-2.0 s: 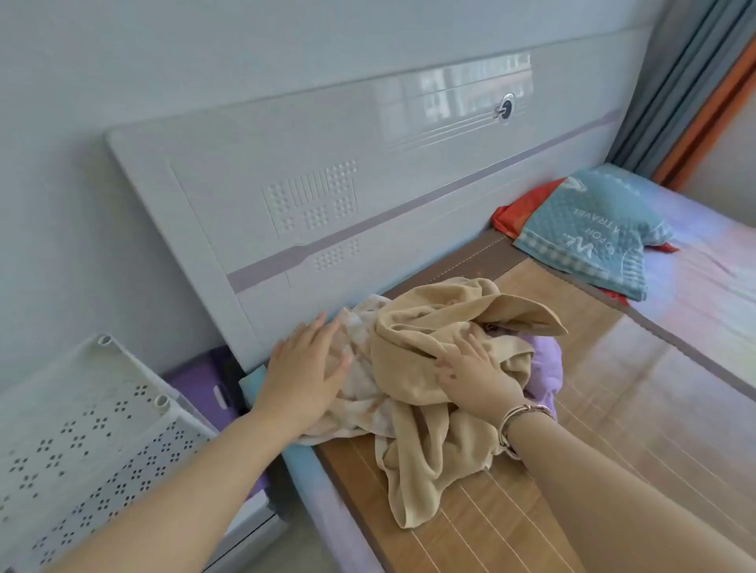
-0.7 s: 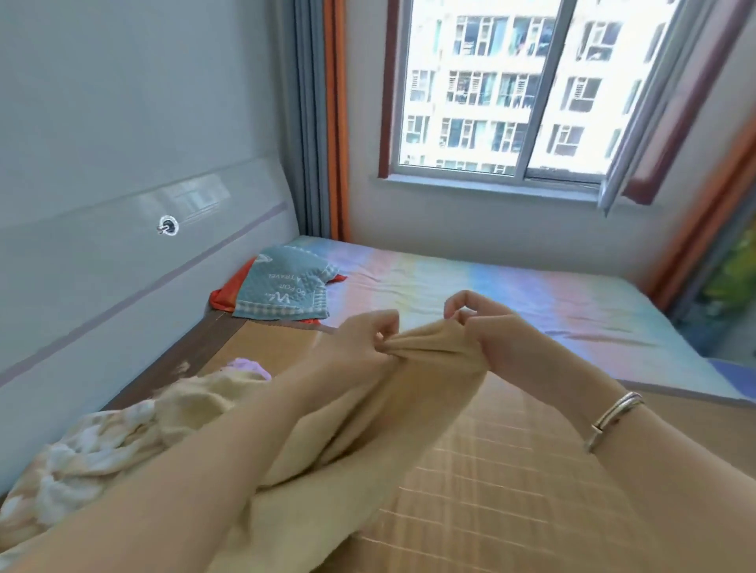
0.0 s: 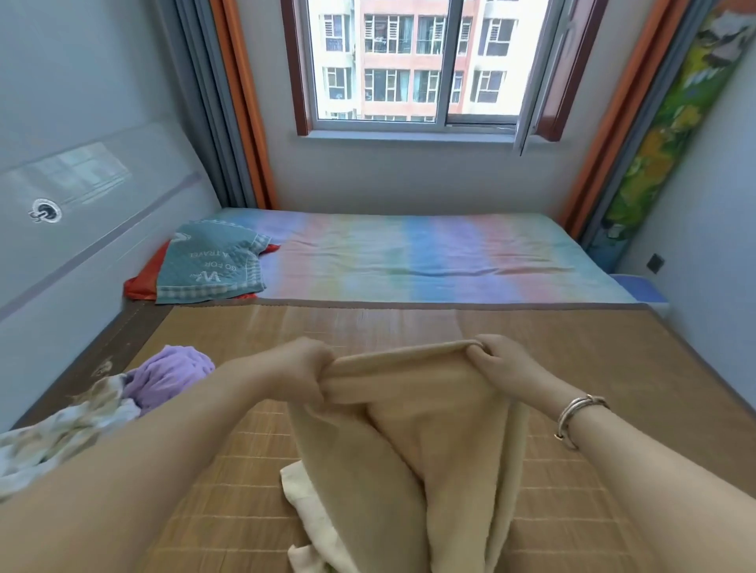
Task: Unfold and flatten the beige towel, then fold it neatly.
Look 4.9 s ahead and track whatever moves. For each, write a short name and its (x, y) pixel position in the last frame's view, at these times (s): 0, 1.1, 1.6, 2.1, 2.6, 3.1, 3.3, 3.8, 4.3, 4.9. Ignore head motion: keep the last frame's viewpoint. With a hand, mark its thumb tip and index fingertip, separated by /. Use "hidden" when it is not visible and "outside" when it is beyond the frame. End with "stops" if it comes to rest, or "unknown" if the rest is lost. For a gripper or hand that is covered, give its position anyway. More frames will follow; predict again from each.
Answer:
beige towel: (408, 455) (384, 219) (389, 301) (400, 409) (405, 489) (417, 493) (417, 493) (430, 455) (489, 492) (467, 471)
left hand: (327, 408)/(323, 388) (296, 126)/(304, 124) (318, 333)/(313, 329) (328, 498)/(333, 495) outside (408, 556)/(413, 540) (473, 515)/(477, 499) (511, 491)/(493, 450) (605, 537)/(582, 495) (587, 526)/(589, 544)
right hand: (468, 347)/(480, 364) (488, 147)/(482, 121) (476, 329)/(466, 311) (481, 483)/(473, 470) outside/(487, 570) (554, 556)/(550, 535) (582, 520)/(586, 510) (574, 457)/(569, 447) (655, 517)/(652, 501) (606, 480)/(607, 491)

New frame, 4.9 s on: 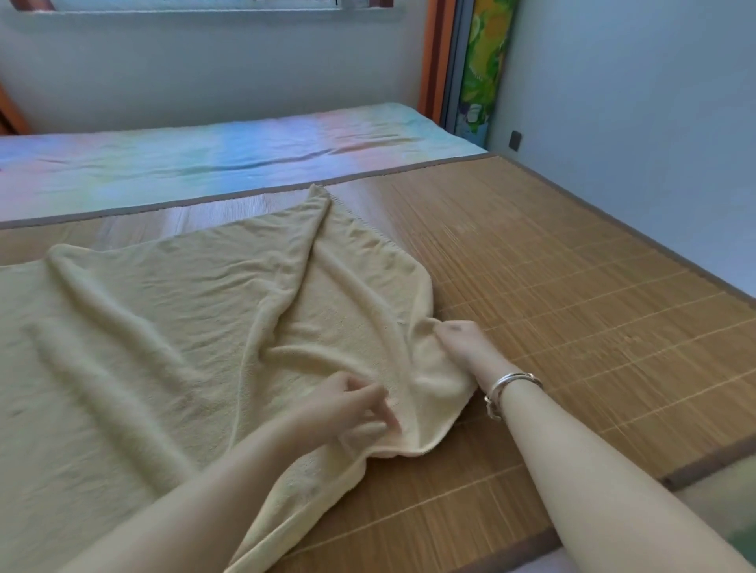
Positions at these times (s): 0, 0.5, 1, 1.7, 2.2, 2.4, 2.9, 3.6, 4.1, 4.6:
beige towel: (177, 372) (183, 363) (288, 342) (320, 348) (335, 325) (369, 320) (364, 314) (373, 338) (265, 352) (265, 352)
left hand: (393, 394)/(401, 423) (373, 329)/(380, 327) (499, 387)/(458, 331) (391, 300)/(377, 286) (414, 273)/(392, 247) (458, 270)/(438, 243) (550, 336)/(533, 299) (580, 361)/(560, 319) (284, 438)/(263, 384) outside
right hand: (435, 322)/(435, 338) (373, 320)/(395, 311) (574, 342)/(543, 326) (468, 304)/(462, 281) (435, 256)/(445, 237) (483, 258)/(496, 238) (576, 321)/(579, 287) (627, 371)/(624, 325) (419, 391)/(412, 337) outside

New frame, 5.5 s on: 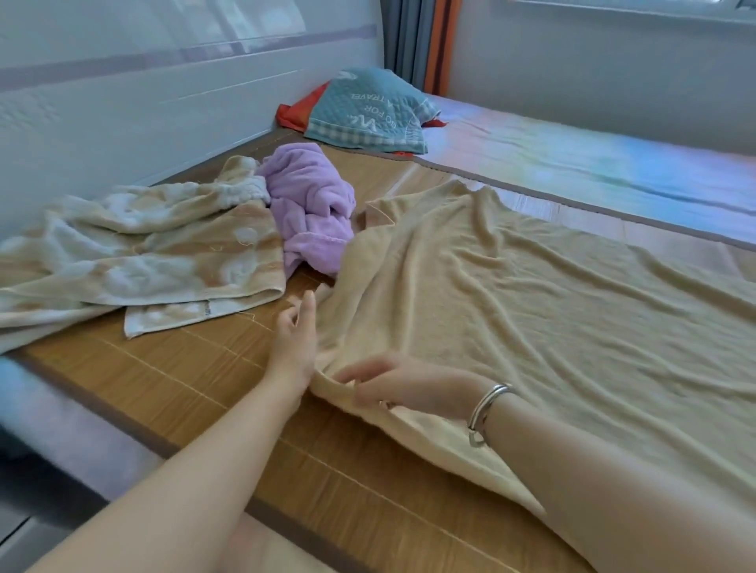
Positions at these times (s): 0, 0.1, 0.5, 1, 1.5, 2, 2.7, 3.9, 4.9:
beige towel: (567, 343) (562, 345) (520, 359) (545, 372) (565, 375) (538, 330) (460, 271) (754, 356) outside
left hand: (314, 292)/(308, 301) (313, 315)/(282, 299) (207, 373)/(210, 343) (317, 364)/(290, 324) (317, 364)/(276, 327) (410, 244)/(408, 231) (412, 199)/(405, 220) outside outside
right hand: (349, 399)/(320, 392) (339, 413)/(308, 408) (384, 368)/(378, 348) (431, 387)/(464, 339) (445, 388)/(473, 343) (476, 258)/(484, 242) (428, 187)/(437, 197) outside outside

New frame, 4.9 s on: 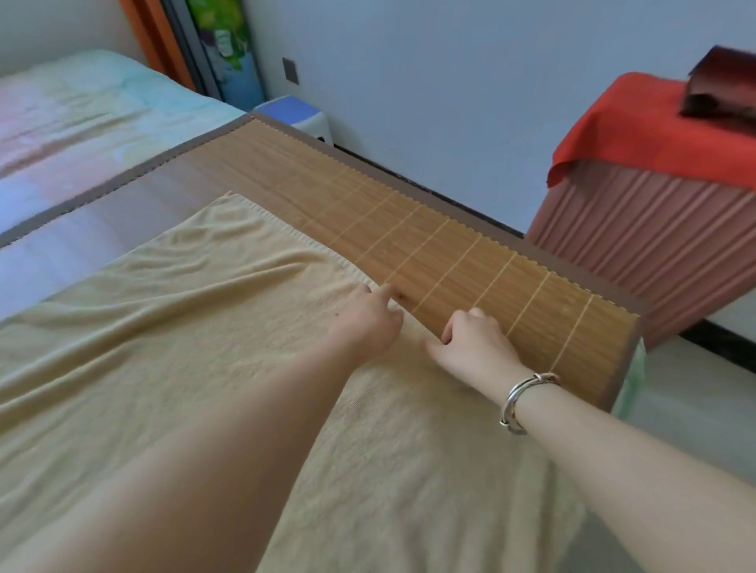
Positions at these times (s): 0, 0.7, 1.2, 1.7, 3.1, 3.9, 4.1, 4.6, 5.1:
beige towel: (254, 390) outside hidden hidden hidden hidden hidden hidden hidden
left hand: (398, 304)/(402, 289) (92, 435)/(119, 395) unknown
right hand: (420, 337)/(444, 337) (75, 502)/(109, 501) unknown

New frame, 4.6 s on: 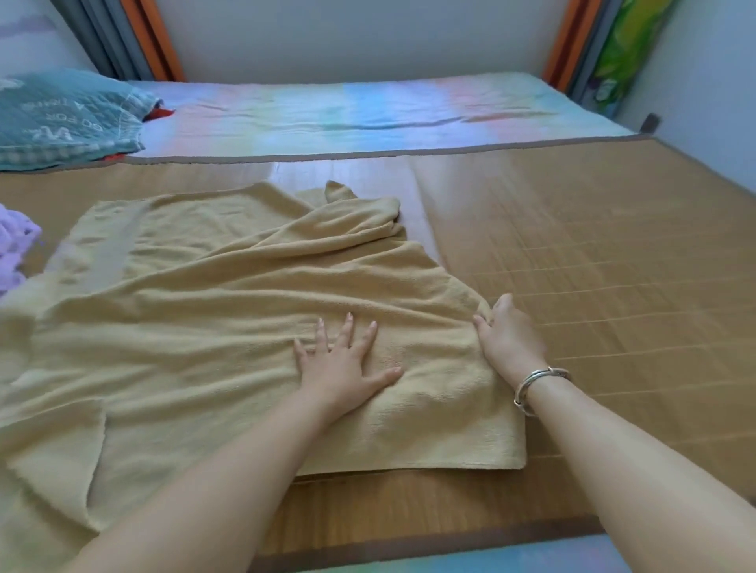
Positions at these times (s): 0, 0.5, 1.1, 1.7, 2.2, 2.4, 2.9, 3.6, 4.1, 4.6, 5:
beige towel: (254, 337) (328, 345) (298, 367) (189, 378) (92, 394) (117, 389) (124, 397) (167, 392) (225, 370) (255, 312) (287, 301)
left hand: (404, 369)/(377, 317) (458, 381)/(432, 328) (45, 485)/(25, 478) outside outside outside outside outside (38, 358)/(53, 352) (183, 286)/(185, 286) (230, 274)/(208, 304)
right hand: (479, 310)/(498, 311) (550, 346)/(572, 316) (164, 455)/(200, 414) outside outside outside outside outside (149, 327)/(142, 341) (212, 274)/(211, 280) (268, 293)/(278, 290)

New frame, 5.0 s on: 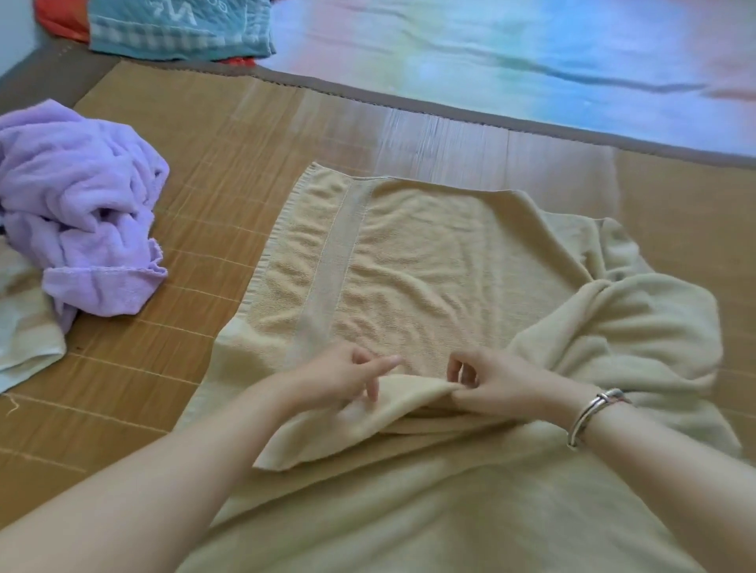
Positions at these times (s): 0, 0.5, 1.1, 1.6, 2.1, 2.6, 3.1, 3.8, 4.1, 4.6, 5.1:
beige towel: (455, 390) (444, 399) (443, 370) (366, 260) (377, 261) (388, 287) (379, 375) (390, 496) (399, 465) (426, 478) (458, 433)
left hand: (407, 360)/(376, 395) (462, 403)/(445, 404) (400, 287)/(390, 297) (271, 156)/(263, 168) (296, 209)/(283, 209) (297, 208)/(278, 213) (241, 303)/(224, 324) (144, 435)/(136, 458) (143, 464)/(129, 440) (409, 482)/(399, 431) (479, 389)/(488, 361)
right hand: (445, 393)/(452, 383) (519, 361)/(517, 366) (488, 260)/(488, 248) (330, 107)/(332, 103) (320, 155)/(322, 152) (344, 200)/(328, 171) (292, 319)/(268, 317) (274, 480)/(255, 463) (291, 470)/(278, 454) (652, 547)/(638, 512) (729, 484)/(699, 472)

